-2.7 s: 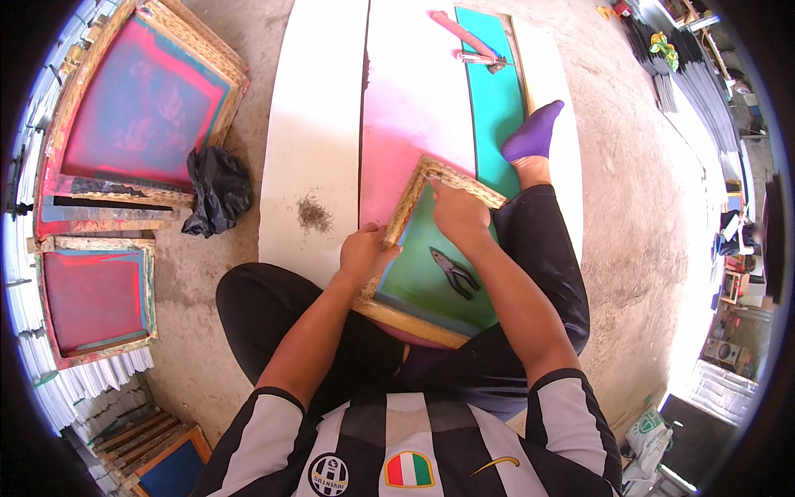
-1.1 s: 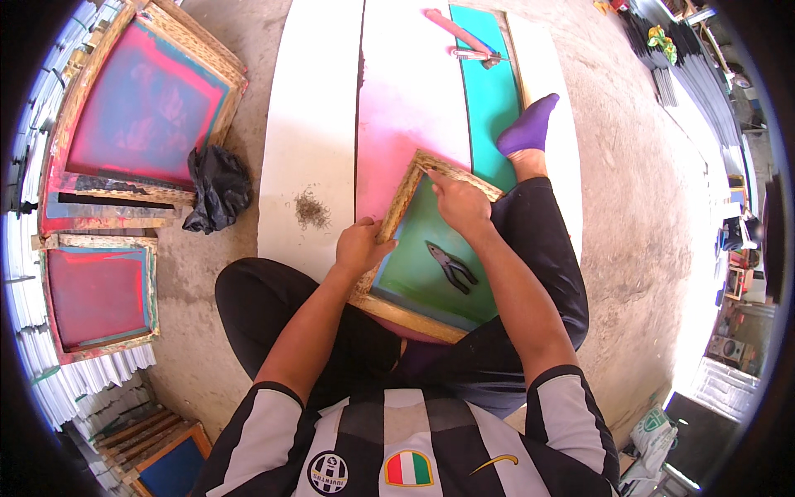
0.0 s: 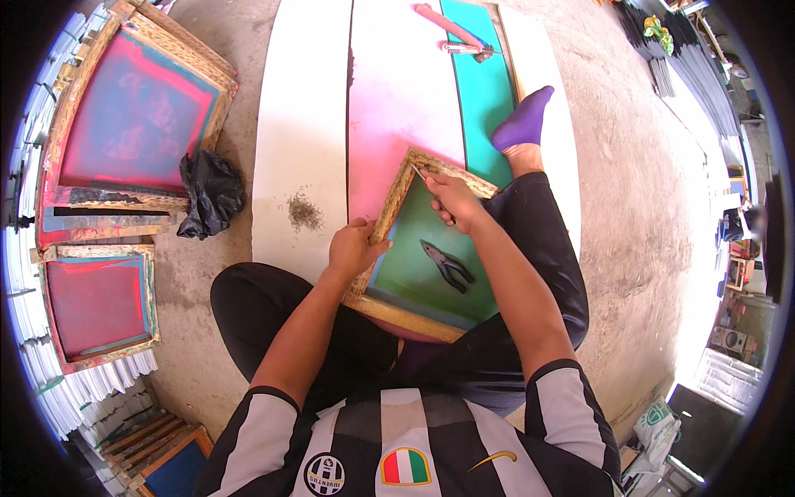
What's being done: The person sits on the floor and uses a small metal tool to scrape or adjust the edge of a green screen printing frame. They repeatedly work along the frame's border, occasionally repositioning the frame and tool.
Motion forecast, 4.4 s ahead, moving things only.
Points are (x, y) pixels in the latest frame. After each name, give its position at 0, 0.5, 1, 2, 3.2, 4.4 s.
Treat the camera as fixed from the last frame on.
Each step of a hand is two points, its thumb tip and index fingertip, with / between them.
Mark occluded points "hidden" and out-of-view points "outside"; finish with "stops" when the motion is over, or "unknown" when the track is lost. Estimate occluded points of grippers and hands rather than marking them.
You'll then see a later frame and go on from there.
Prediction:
small metal scraping tool: (422, 175) (419, 172) (417, 169) (420, 178) (401, 239) (411, 198)
left hand: (388, 246)/(375, 228) (389, 244)/(373, 231) (389, 246)/(375, 229) (388, 244)/(377, 224) (369, 255)/(356, 240) (377, 246)/(363, 228)
right hand: (428, 180)/(422, 176) (429, 188)/(424, 172) (432, 189)/(424, 171) (427, 194)/(423, 178) (411, 261)/(408, 239) (421, 218)/(419, 199)

